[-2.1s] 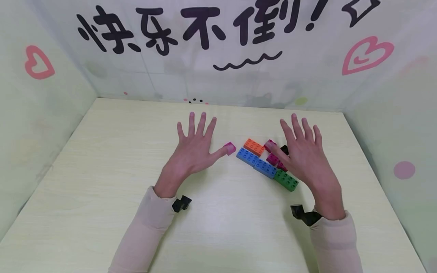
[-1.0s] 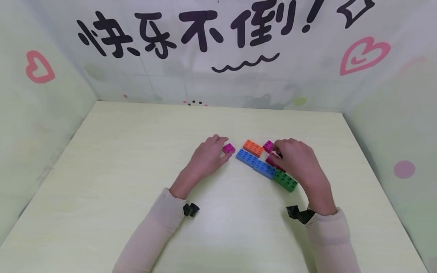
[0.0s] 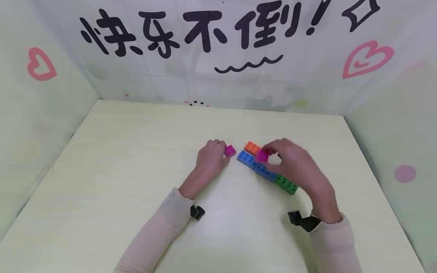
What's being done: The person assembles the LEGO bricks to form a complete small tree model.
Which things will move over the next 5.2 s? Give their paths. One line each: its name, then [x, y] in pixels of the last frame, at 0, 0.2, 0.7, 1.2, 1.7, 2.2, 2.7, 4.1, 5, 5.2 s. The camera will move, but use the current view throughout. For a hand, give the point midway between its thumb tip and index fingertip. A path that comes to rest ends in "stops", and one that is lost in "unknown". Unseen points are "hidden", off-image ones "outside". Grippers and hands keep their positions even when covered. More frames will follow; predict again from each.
magenta square brick: [262, 156] [242, 174] [237, 181] [238, 181] [239, 183] stops
magenta square brick: [230, 151] [229, 151] [229, 151] [232, 165] [240, 177] [240, 177] stops
magenta square brick: [286, 168] [286, 168] [286, 168] [286, 168] [286, 168] [286, 168] [286, 168] [287, 169] [257, 162] [242, 171]
left hand: [229, 155] [229, 154] [228, 154] [231, 168] [238, 181] stops
right hand: [265, 162] [247, 177] [240, 186] [241, 186] [242, 185] [244, 185] [244, 184] [282, 168] [262, 168] [248, 174]

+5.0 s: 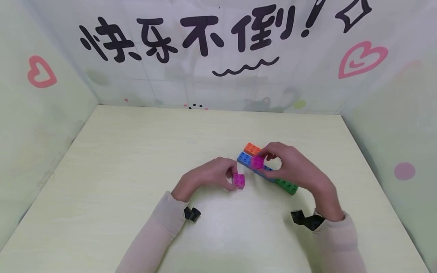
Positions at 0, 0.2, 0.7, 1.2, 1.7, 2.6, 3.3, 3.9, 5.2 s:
magenta square brick: [257, 162] [243, 172] [240, 176] [240, 177] [242, 178] [241, 177] [240, 178] [244, 180] [247, 177]
blue long brick: [247, 160] [247, 160] [247, 160] [247, 160] [247, 160] [247, 160] [247, 160] [247, 160] [233, 170]
left hand: [236, 185] [236, 184] [236, 184] [237, 185] [238, 185] [237, 184] [237, 185] [243, 160] [231, 172]
right hand: [262, 168] [249, 175] [245, 179] [244, 182] [245, 182] stops

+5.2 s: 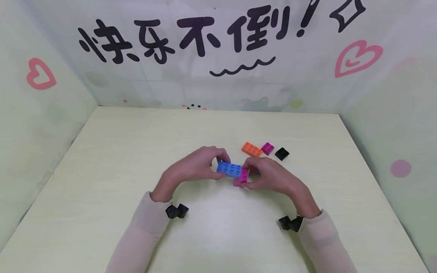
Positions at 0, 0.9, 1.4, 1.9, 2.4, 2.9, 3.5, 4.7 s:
left hand: [228, 171] [233, 175] [238, 174] [236, 175] [238, 178] stops
right hand: [244, 181] [242, 177] [243, 177] [242, 178] [243, 178] [255, 174] [264, 174] [256, 178]

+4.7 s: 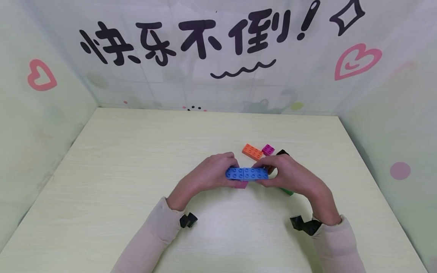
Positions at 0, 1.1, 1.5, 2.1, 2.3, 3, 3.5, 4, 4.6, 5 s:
orange long brick: [253, 152] [253, 152] [253, 152] [253, 152] [253, 152] [253, 152] [253, 152] [253, 150] [238, 154] [242, 166]
left hand: [242, 181] [242, 181] [242, 181] [242, 182] [241, 182] [240, 161] [246, 148] [246, 149] [229, 156] [233, 168]
right hand: [257, 179] [248, 178] [248, 178] [248, 179] [248, 180] [249, 183] [249, 183] [249, 183] [249, 182] [252, 181]

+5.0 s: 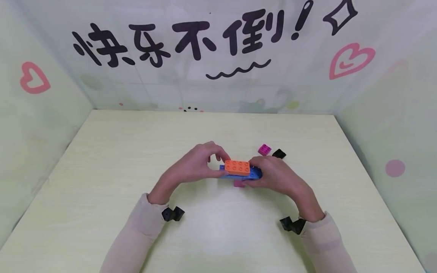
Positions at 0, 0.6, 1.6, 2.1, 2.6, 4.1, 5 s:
black square brick: [279, 154] [279, 154] [279, 154] [279, 154] [279, 154] [279, 155] [258, 168]
left hand: [229, 169] [227, 173] [230, 174] [240, 174] stops
right hand: [248, 181] [248, 181] [248, 175] [247, 175] [248, 175] [283, 159] [265, 173]

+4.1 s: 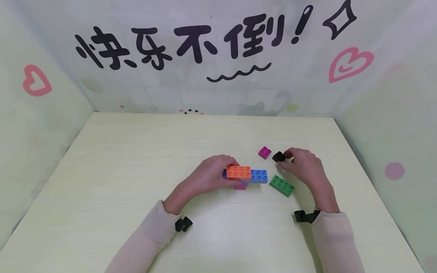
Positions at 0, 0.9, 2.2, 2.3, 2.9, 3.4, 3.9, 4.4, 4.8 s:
black square brick: [279, 157] [259, 170] stops
green long brick: [281, 186] [281, 186] [281, 186] [281, 186] [281, 186] [281, 186] [281, 186] [279, 184] [277, 158]
right hand: [284, 161] [266, 175] [260, 176] [258, 176] [256, 175] [256, 175] [283, 176] [284, 190] [282, 164]

